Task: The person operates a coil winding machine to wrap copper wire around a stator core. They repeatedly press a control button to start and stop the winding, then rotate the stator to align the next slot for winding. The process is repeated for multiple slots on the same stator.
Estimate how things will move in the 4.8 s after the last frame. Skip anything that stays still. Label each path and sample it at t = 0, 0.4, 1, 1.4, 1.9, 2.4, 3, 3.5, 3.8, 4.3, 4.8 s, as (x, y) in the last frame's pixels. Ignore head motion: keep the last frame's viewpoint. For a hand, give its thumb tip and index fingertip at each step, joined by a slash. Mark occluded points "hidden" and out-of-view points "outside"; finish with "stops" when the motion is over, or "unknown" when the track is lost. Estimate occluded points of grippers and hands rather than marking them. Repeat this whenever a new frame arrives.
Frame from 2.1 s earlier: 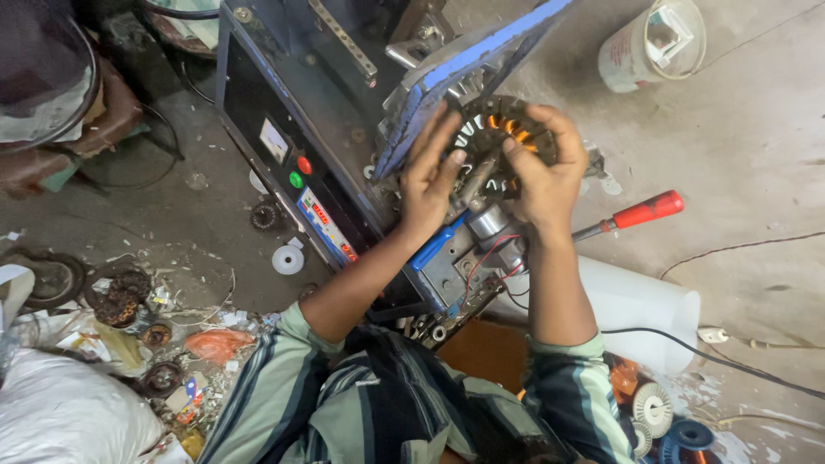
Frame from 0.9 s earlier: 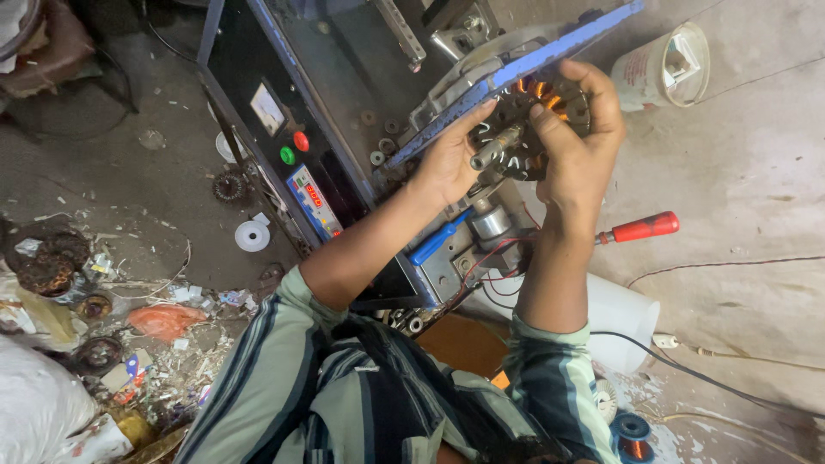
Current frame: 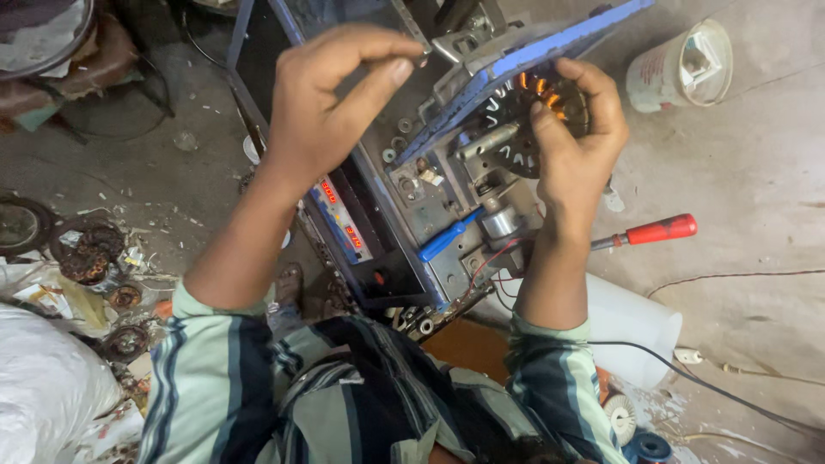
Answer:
stator core with copper coils and steel shaft: (531, 122) (531, 122) (532, 122) (534, 126) (536, 123) (540, 122) (553, 122) (550, 123) (548, 122) (536, 128) (532, 125)
left hand: (395, 73)/(402, 60) (403, 52)/(408, 18) (387, 57)/(391, 34) (372, 61)/(389, 43) (303, 156)/(302, 140) (302, 144)/(288, 118) (295, 147)/(287, 128) (294, 149)/(289, 131) (297, 157)/(290, 142) (458, 193)/(469, 174) (483, 110)/(504, 98)
right hand: (540, 107)/(562, 67) (538, 102)/(561, 65) (541, 105)/(565, 68) (540, 108)/(564, 72) (542, 104)/(565, 75) (543, 103)/(567, 72) (558, 106)/(581, 81) (556, 103)/(585, 69) (551, 101)/(578, 71) (546, 115)/(569, 77) (541, 111)/(562, 80)

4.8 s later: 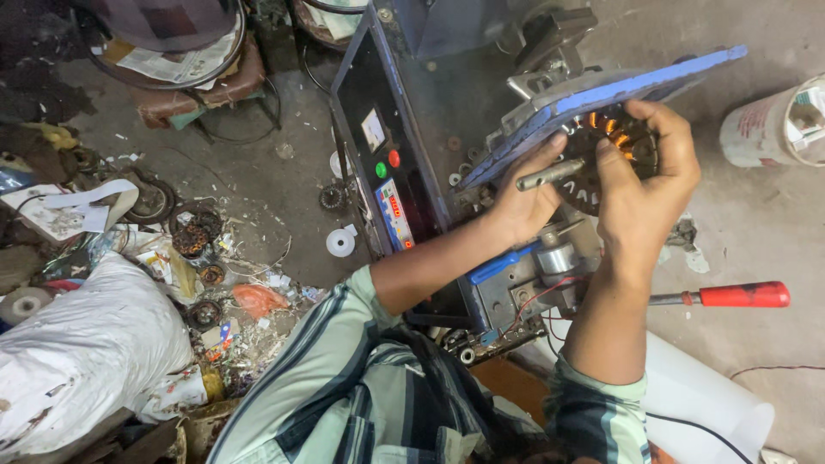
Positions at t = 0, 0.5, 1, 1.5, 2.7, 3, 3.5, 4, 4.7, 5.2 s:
stator core with copper coils and steel shaft: (599, 160) (602, 172) (602, 173) (606, 173) (605, 173) (603, 173) (612, 182) stops
left hand: (554, 143)/(576, 135) (554, 149)/(573, 141) (553, 150)/(573, 139) (563, 154)/(594, 150) (554, 152)/(573, 141) (560, 153)/(578, 143) (567, 162)/(585, 156) (551, 158)/(577, 153) (569, 165)/(583, 161) (569, 164)/(580, 155)
right hand: (608, 145)/(630, 117) (613, 154)/(637, 128) (614, 151)/(639, 127) (617, 153)/(641, 129) (616, 153)/(640, 129) (614, 152)/(638, 131) (614, 160)/(642, 129) (611, 158)/(641, 128) stops

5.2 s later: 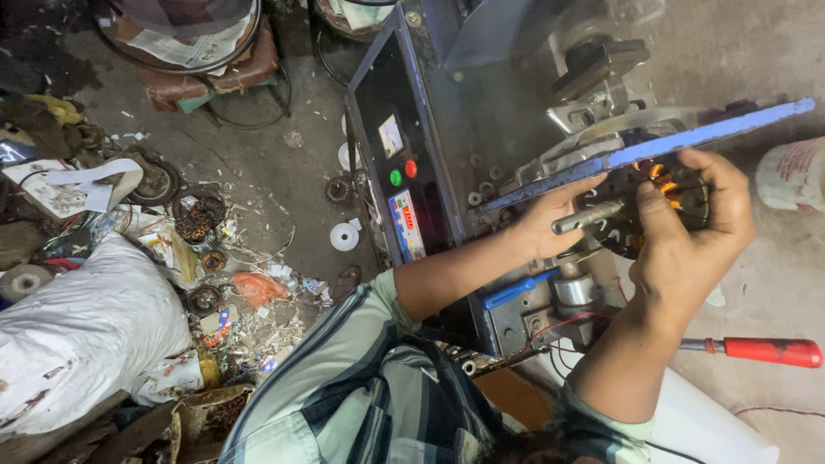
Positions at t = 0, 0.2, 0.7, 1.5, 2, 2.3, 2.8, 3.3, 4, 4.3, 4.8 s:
right hand: (648, 184)/(686, 154) (646, 185)/(686, 154) (642, 189)/(671, 170) stops

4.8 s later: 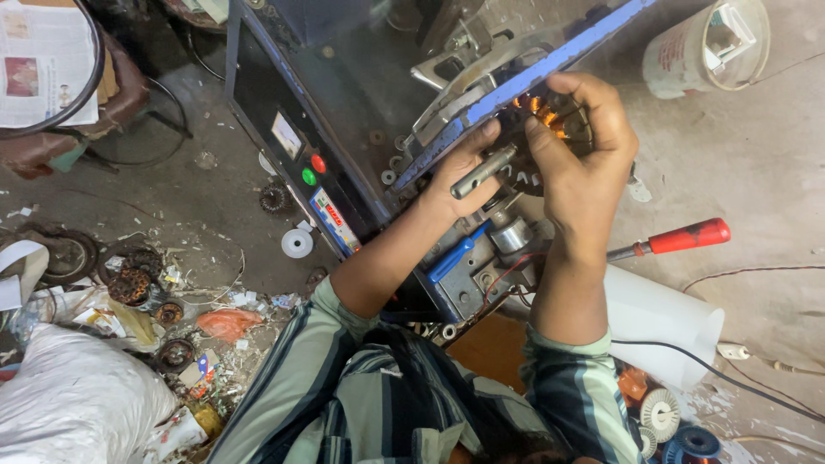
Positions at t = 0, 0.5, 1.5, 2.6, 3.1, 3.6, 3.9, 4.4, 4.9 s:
stator core with copper coils and steel shaft: (534, 140) (534, 138) (518, 131) (523, 122) (532, 166) (535, 170) (546, 162) (540, 138) (537, 130)
left hand: (490, 126)/(516, 112) (487, 138)/(515, 141) outside (503, 163)/(483, 100) (486, 175)/(511, 147) (522, 174)/(528, 122) (502, 130)/(523, 115) (520, 127)/(528, 101) (510, 122)/(528, 113)
right hand: (533, 122)/(553, 94) (533, 123)/(553, 82) (518, 111)/(536, 68) (531, 119)/(556, 56) (533, 182)/(570, 150) (540, 178)/(565, 158) (558, 164)/(592, 136) (547, 133)/(578, 94) (537, 122)/(560, 74)

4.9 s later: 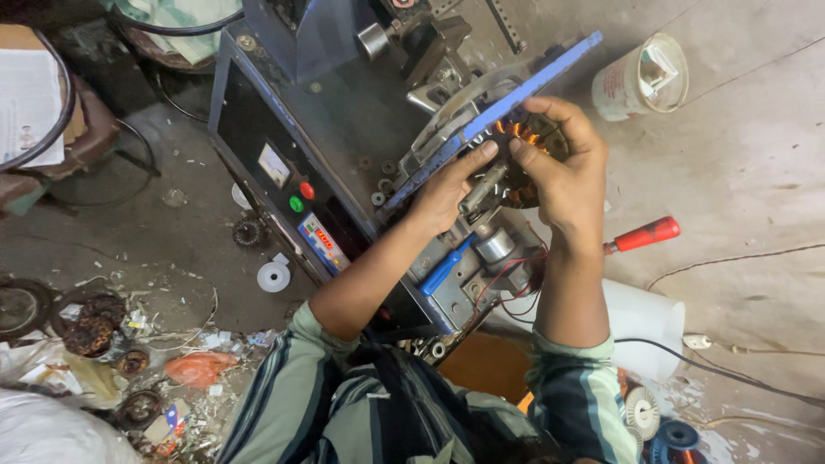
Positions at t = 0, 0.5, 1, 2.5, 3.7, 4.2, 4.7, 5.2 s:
stator core with copper coils and steel shaft: (513, 155) (505, 158) (512, 161) (516, 161) (530, 157) (534, 159) (535, 159) (528, 157)
left hand: (489, 150)/(502, 142) (481, 144)/(500, 133) (376, 218)/(382, 210) (376, 217)/(375, 205) (489, 149)/(505, 140) (487, 148)/(504, 137) (485, 150)/(506, 146) (482, 157)/(496, 146)

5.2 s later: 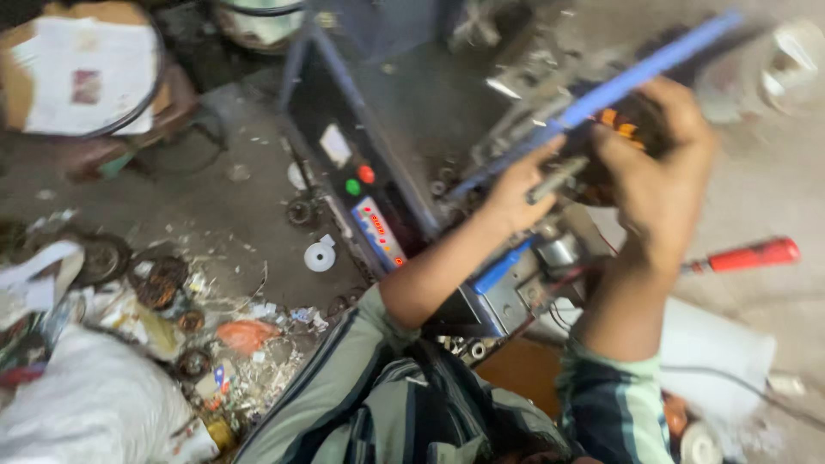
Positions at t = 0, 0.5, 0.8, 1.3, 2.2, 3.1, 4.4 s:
left hand: (551, 148)/(568, 138) (550, 139)/(575, 128) (546, 138)/(576, 127) (544, 137)/(559, 122) (549, 141)/(563, 127) (550, 143)/(566, 139) (560, 145)/(569, 133)

